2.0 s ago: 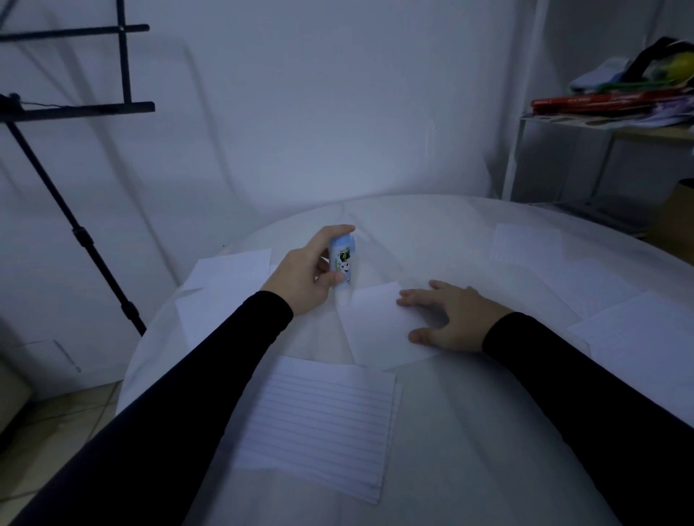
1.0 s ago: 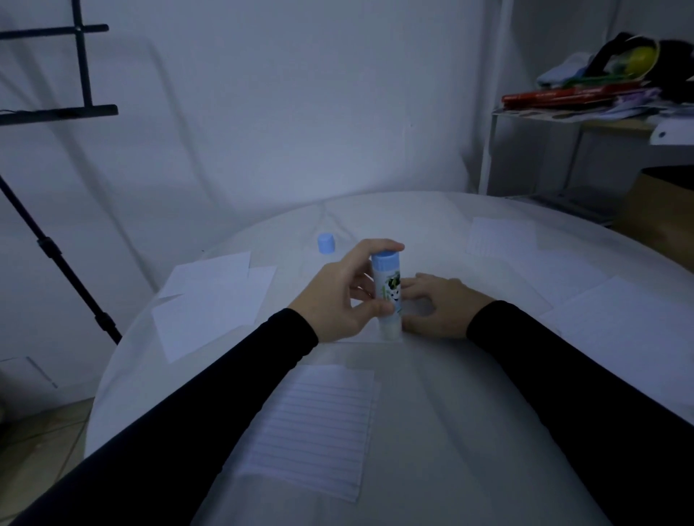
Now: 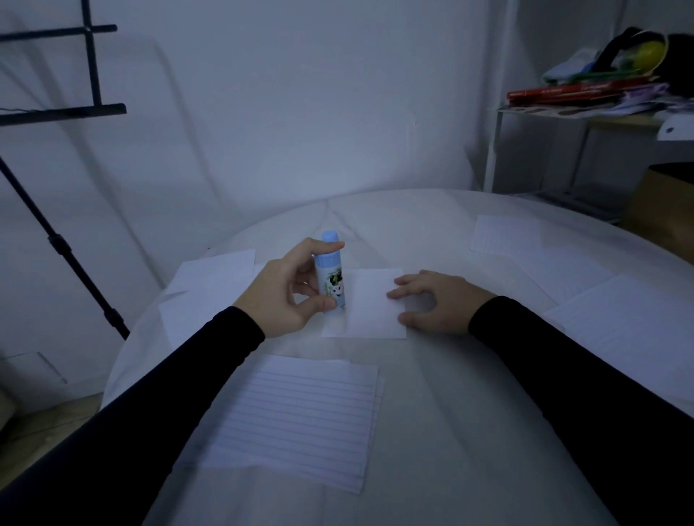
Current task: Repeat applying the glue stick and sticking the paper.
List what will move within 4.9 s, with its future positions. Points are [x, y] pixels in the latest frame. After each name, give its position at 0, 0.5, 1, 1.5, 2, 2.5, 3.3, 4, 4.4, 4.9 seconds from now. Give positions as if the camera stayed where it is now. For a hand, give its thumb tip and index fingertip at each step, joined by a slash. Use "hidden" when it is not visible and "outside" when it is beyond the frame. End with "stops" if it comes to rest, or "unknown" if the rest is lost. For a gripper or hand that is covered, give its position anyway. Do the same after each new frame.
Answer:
blue and white glue stick: [331, 286] [332, 271] [339, 279] [337, 259] [333, 247] [303, 212] [345, 239] [395, 257] [398, 252] [383, 256]
blank white paper slip: [368, 304] [370, 309] [371, 307] [370, 307] [369, 307] [380, 307] [380, 319] stops
left hand: [333, 297]/[345, 243] [345, 293]/[339, 246] [351, 301]/[354, 268] [352, 272]/[348, 238] [342, 253]/[335, 226] [314, 211]/[297, 188] [360, 245]/[347, 216] [406, 265]/[397, 231] [408, 259]/[399, 228] [390, 264]/[383, 233]
right hand: [396, 315]/[385, 291] [365, 297]/[368, 276] [368, 312]/[368, 298] [367, 313]/[368, 299] [366, 313]/[368, 301] [392, 283]/[383, 276] [394, 298]/[404, 272] [390, 306]/[408, 281] stops

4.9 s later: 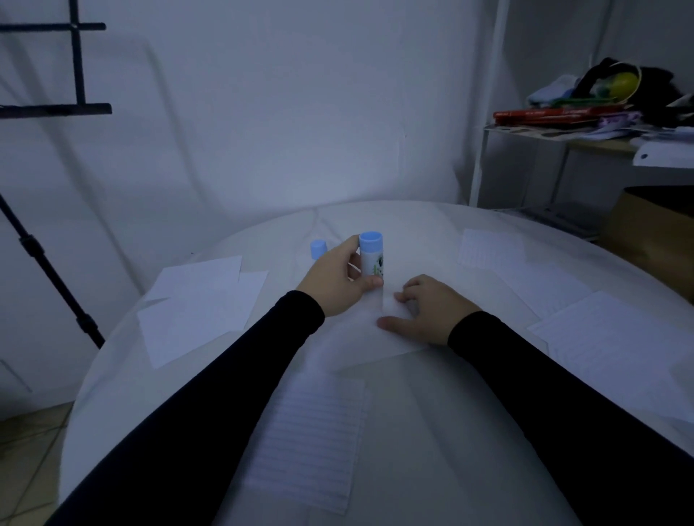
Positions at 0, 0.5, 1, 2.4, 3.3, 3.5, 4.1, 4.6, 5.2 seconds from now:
blue and white glue stick: [372, 268] [342, 275] [310, 277] [303, 259] [313, 257] stops
blank white paper slip: [367, 335] [365, 333] [359, 333] [365, 329] [406, 330] [428, 327] [439, 327] [419, 344] [419, 344]
lined paper slip: [604, 338] [604, 338] [604, 338] [604, 338] [604, 338] [616, 332] [565, 314] [389, 276] [380, 273]
left hand: [379, 276]/[373, 244] [348, 285]/[346, 251] [320, 287]/[314, 252] [316, 263]/[303, 260] [402, 327]/[377, 306] [415, 325]/[394, 303] [422, 324]/[399, 304] [383, 267]/[384, 279] [332, 255]/[333, 261]
right hand: [376, 320]/[395, 298] [377, 317]/[395, 294] [377, 318]/[396, 294] [380, 318]/[400, 292] [487, 316]/[513, 294] [525, 332]/[561, 331] [518, 310]/[522, 312] [370, 285]/[390, 268] [423, 261]/[425, 246]

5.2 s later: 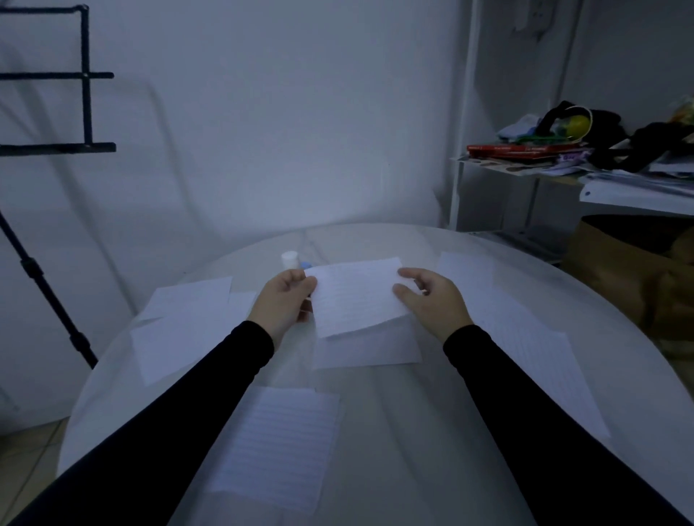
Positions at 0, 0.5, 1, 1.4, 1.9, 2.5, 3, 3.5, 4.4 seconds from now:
lined paper slip: [359, 295] [365, 329] [363, 334] [364, 339] [363, 339] [362, 338] [361, 340] [362, 340] [356, 336]
left hand: [313, 279]/[314, 285] [320, 305]/[322, 308] [321, 318]/[319, 314] [324, 322]/[321, 317] [329, 314]/[325, 309] [341, 335]/[333, 315] [333, 353]/[339, 328] [336, 354]/[333, 344] [348, 351]/[351, 291]
right hand: [395, 285]/[398, 271] [398, 321]/[403, 301] [396, 329]/[402, 311] [395, 334]/[401, 316] [389, 320]/[395, 298] [384, 337]/[389, 311] [399, 347]/[376, 329] [388, 357]/[384, 345] [366, 349]/[369, 289]

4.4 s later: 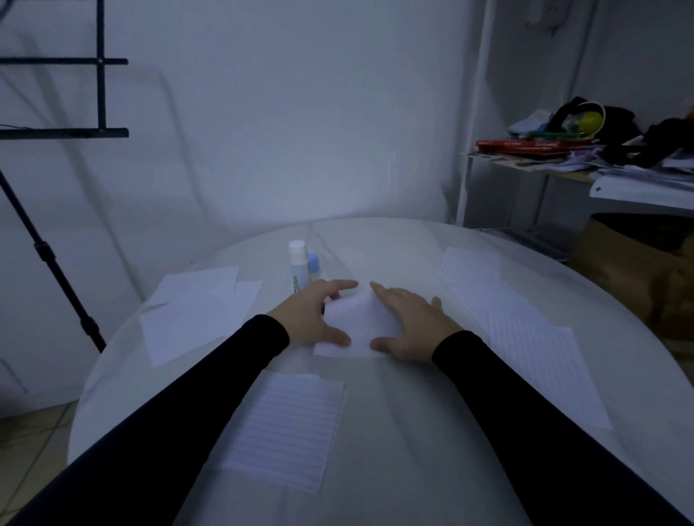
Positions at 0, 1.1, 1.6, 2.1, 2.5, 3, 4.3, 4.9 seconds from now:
blue and white glue stick: [300, 270] [300, 270] [300, 270] [300, 270] [300, 270] [250, 254] [186, 251] [281, 244]
lined paper slip: [361, 325] [277, 371] [266, 408] [277, 417] stops
blank white paper slip: [188, 324] [188, 324] [188, 324] [188, 324] [188, 324] [188, 324] [196, 313] [322, 321]
left hand: [352, 340]/[357, 281] [237, 347]/[242, 324] [257, 394]/[263, 358] [272, 364]/[261, 352] [290, 282]/[272, 261] [255, 255]/[252, 251] [197, 251]/[190, 250] [293, 250]/[288, 244]
right hand: [371, 338]/[375, 280] [319, 362]/[324, 349] [304, 400]/[300, 356] [305, 384]/[308, 359] [243, 356]/[246, 337] [235, 324]/[239, 306] [236, 306]/[243, 293] [363, 318]/[353, 302]

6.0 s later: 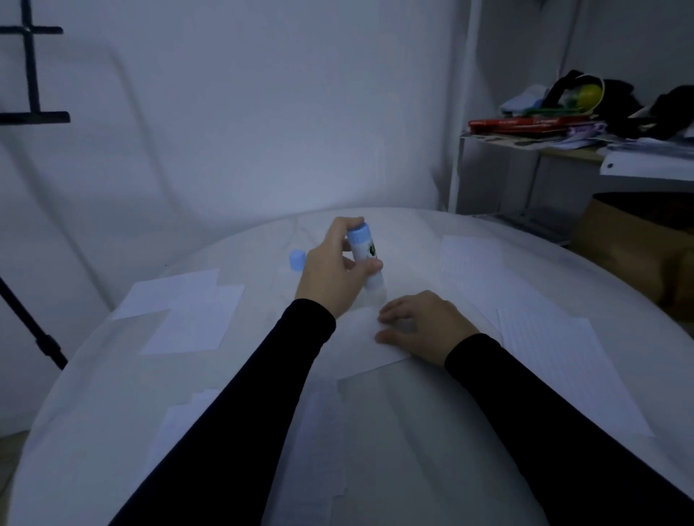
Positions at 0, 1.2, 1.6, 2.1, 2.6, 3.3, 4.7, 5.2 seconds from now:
blue and white glue stick: [367, 260] [361, 279] [329, 285] [296, 298] [273, 303] [341, 286] [346, 309] [341, 305]
blank white paper slip: [363, 343] [358, 348] [342, 349] [336, 349] [335, 351] [349, 335] [359, 330] [360, 330]
left hand: [378, 258]/[363, 224] [366, 273]/[369, 239] [336, 283]/[335, 248] [306, 296]/[303, 263] [282, 300]/[276, 269] [350, 279]/[339, 238] [353, 306]/[355, 267] [348, 297]/[344, 257]
right hand: [373, 334]/[376, 319] [375, 331]/[378, 317] [365, 338]/[374, 315] [360, 342]/[373, 318] [358, 342]/[373, 318] [382, 336]/[375, 319] [361, 327]/[379, 332] [362, 337]/[381, 333]

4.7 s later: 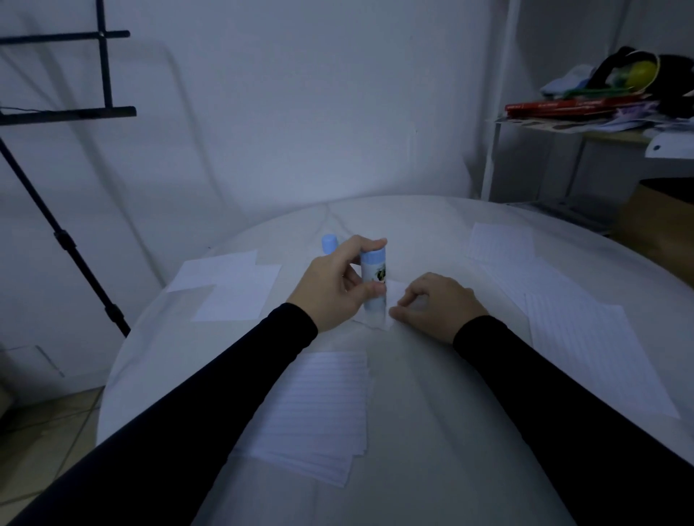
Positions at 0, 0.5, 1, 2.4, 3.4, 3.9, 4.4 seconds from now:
blue and white glue stick: [374, 284] [369, 280] [363, 282] [288, 239] [321, 253] [350, 248] [386, 249]
blank white paper slip: [385, 304] [386, 303] [381, 304] [362, 303] [388, 309] [383, 322] [386, 325]
left hand: [380, 283]/[383, 246] [376, 275]/[373, 236] [369, 279]/[370, 242] [294, 236]/[281, 203] [330, 251]/[318, 216] [359, 246]/[352, 212] [393, 244]/[386, 211]
right hand: [388, 305]/[405, 310] [389, 315]/[407, 311] [389, 317]/[408, 312] [392, 319]/[404, 312] [363, 319]/[364, 299] [388, 314]/[395, 293] [389, 313]/[397, 291]

